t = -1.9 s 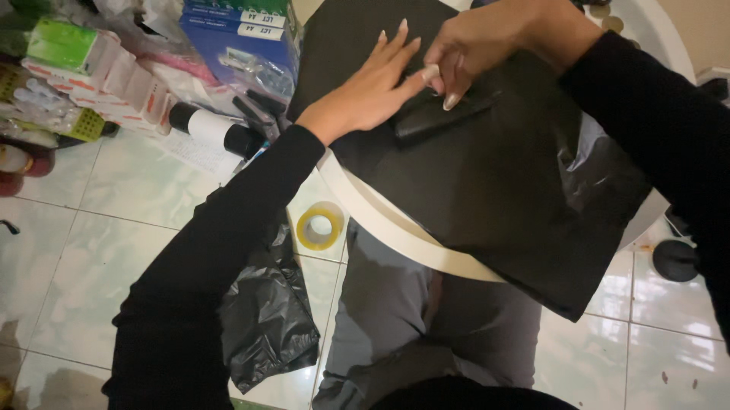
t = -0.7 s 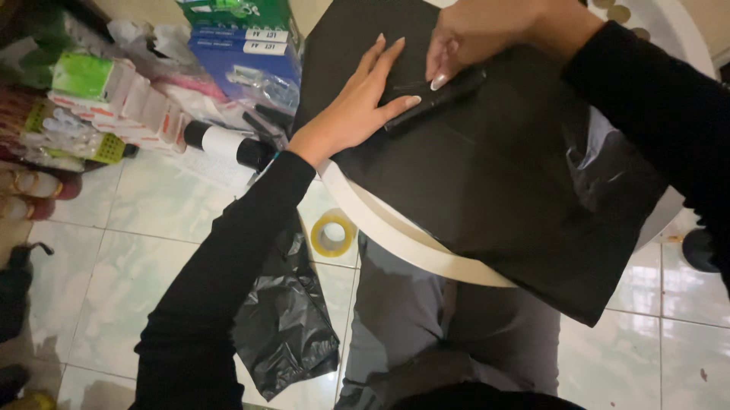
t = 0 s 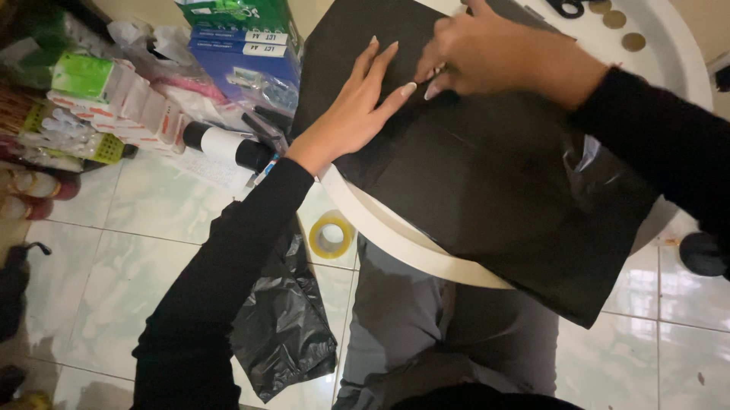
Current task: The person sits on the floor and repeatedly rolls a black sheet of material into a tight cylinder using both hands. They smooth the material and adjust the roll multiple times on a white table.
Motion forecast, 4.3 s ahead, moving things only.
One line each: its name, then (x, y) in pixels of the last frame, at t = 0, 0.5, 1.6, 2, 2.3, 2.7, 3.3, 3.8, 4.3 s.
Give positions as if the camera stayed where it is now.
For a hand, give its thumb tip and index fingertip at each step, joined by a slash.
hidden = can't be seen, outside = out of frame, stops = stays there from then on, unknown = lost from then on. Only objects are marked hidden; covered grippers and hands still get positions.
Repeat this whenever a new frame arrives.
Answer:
black plastic bag roll: (431, 87) (425, 86) (467, 99) (536, 121) (581, 158) (573, 201) (577, 224) (596, 212) (569, 193)
left hand: (407, 88)/(395, 45) (408, 113)/(402, 58) (421, 132)/(410, 106) (514, 184)/(463, 176) (556, 228)/(493, 217) (556, 256)/(506, 230) (545, 255)/(522, 225) (575, 239)/(560, 208) (567, 195)/(540, 188)
right hand: (435, 91)/(422, 83) (419, 82)/(411, 71) (483, 108)/(460, 89) (624, 148)/(701, 83) (708, 179)/outside (602, 239)/(593, 186) (589, 260)/(569, 207) (625, 251)/(604, 183) (619, 193)/(609, 182)

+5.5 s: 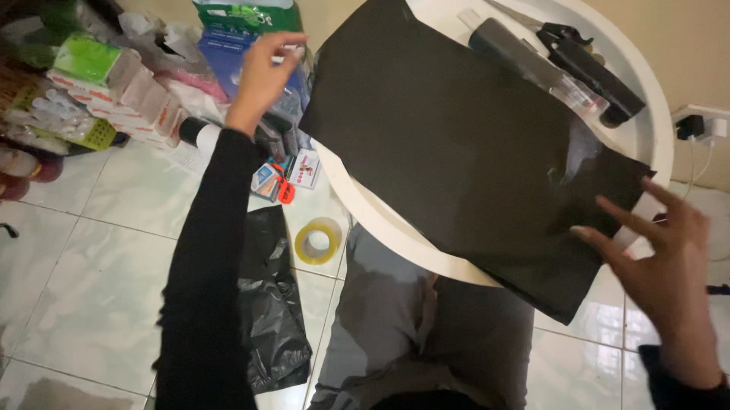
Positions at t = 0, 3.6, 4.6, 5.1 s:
flat black plastic bag: (468, 154) hidden (487, 140) (478, 132)

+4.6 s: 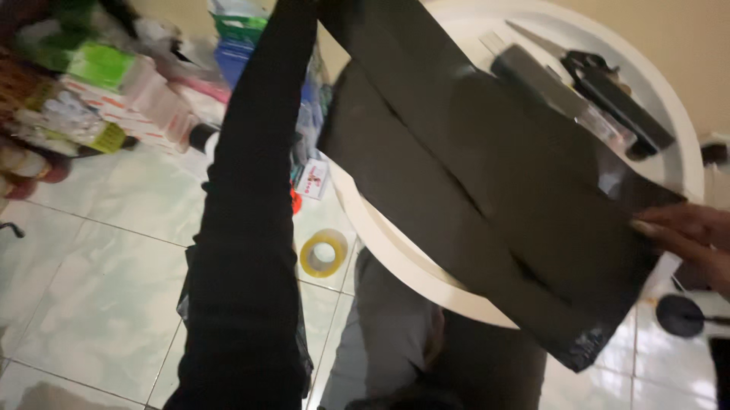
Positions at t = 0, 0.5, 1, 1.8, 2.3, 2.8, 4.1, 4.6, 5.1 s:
black plastic bag roll: (622, 105) (622, 105) (622, 105) (622, 105) (622, 121) (593, 182) (518, 252) (541, 232) (541, 234)
flat black plastic bag: (502, 171) (497, 170) (504, 190) (525, 165) (492, 172) (492, 172) (492, 172) (491, 175) (484, 176)
right hand: (641, 226)/(634, 221) (556, 257)/(566, 236) (557, 244)/(568, 236) (662, 126)/(669, 123) (629, 133)/(636, 100) (616, 205)/(587, 151) (531, 257)/(519, 239) (530, 248)/(507, 209) (533, 242)/(506, 206)

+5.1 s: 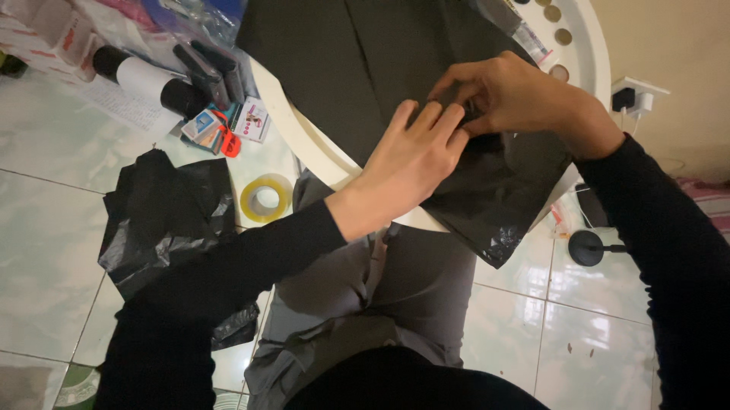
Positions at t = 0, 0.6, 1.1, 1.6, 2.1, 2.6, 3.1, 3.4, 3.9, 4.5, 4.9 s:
black plastic bag roll: (468, 123) (463, 124) (456, 128) (458, 129) (444, 132) (452, 136) (454, 138) (452, 138) (450, 127) (434, 143) (429, 146)
flat black plastic bag: (416, 63) (419, 63) (415, 67) (418, 64) (414, 64) (423, 73) (420, 53) (421, 56) (419, 47) (433, 51) (433, 61)
left hand: (433, 142)/(446, 140) (437, 161)/(445, 143) (434, 191)/(423, 166) (437, 172)/(443, 127) (427, 149)/(419, 132) (421, 147)/(414, 130) (420, 147)/(414, 133) (419, 148)/(409, 137) (417, 147)/(416, 129) (422, 154)/(416, 128) (412, 148)/(410, 135)
right hand: (461, 137)/(437, 100) (460, 139)/(438, 105) (455, 146)/(435, 107) (458, 145)/(438, 109) (460, 148)/(436, 98) (486, 149)/(484, 135) (492, 170)/(485, 134) (485, 150)/(487, 134) (487, 129)/(492, 126) (486, 144)/(481, 130) (482, 147)/(475, 134)

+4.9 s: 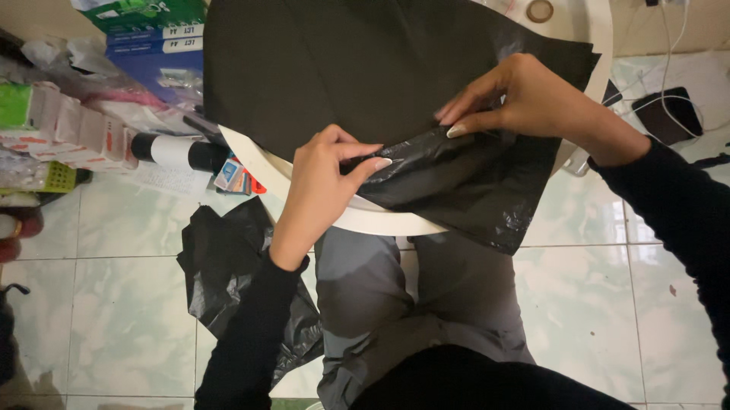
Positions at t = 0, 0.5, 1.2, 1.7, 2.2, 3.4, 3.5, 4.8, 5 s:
black plastic bag roll: (401, 151) (397, 160) (392, 164) (397, 164) (388, 155) (386, 151) (386, 149) (379, 123) (373, 115)
flat black plastic bag: (376, 68) (375, 76) (363, 85) (360, 88) (359, 91) (355, 90) (356, 91) (329, 52) (308, 43)
left hand: (385, 160)/(381, 146) (382, 152)/(383, 143) (383, 184)/(372, 161) (378, 185)/(363, 167) (364, 161)/(343, 161) (349, 92)/(346, 44) (349, 93)/(345, 44) (363, 153)/(351, 124) (353, 135)/(349, 119)
right hand: (458, 134)/(448, 123) (440, 165)/(424, 142) (436, 164)/(411, 146) (431, 169)/(407, 146) (436, 151)/(427, 132) (421, 153)/(399, 136) (421, 150)/(400, 134) (404, 135)/(378, 102) (400, 130)/(378, 98)

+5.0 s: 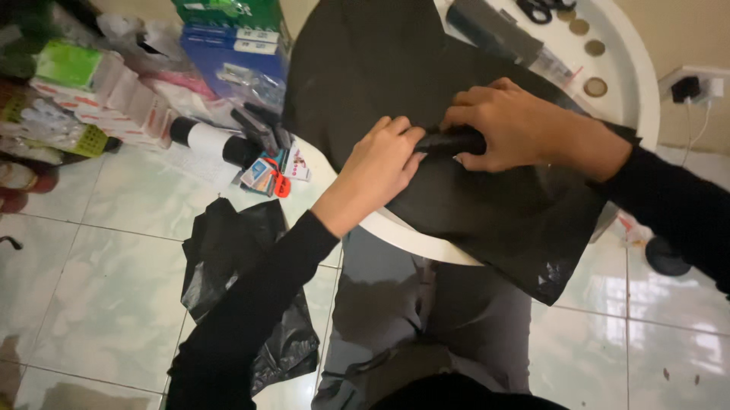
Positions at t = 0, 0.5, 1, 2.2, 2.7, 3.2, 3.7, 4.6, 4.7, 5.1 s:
black plastic bag roll: (443, 142) (430, 138) (442, 147) (453, 156) (453, 125) (511, 93) (555, 51) outside outside outside
flat black plastic bag: (401, 68) (394, 63) (390, 49) (455, 104) (456, 172) (504, 183) (491, 175) (477, 155) (448, 150) (450, 152)
left hand: (420, 156)/(420, 142) (351, 57)/(399, 25) (370, 46)/(446, 61) (435, 196)/(426, 129) (411, 161)/(381, 155) (465, 192)/(410, 173) (526, 193)/(474, 24) (522, 46)/outside (523, 80)/outside (461, 54)/(396, 5)
right hand: (464, 160)/(450, 129) (466, 148)/(465, 125) (476, 147)/(473, 125) (493, 175)/(504, 169) (548, 193)/(516, 53) (578, 146)/outside (548, 133)/(618, 81) unknown

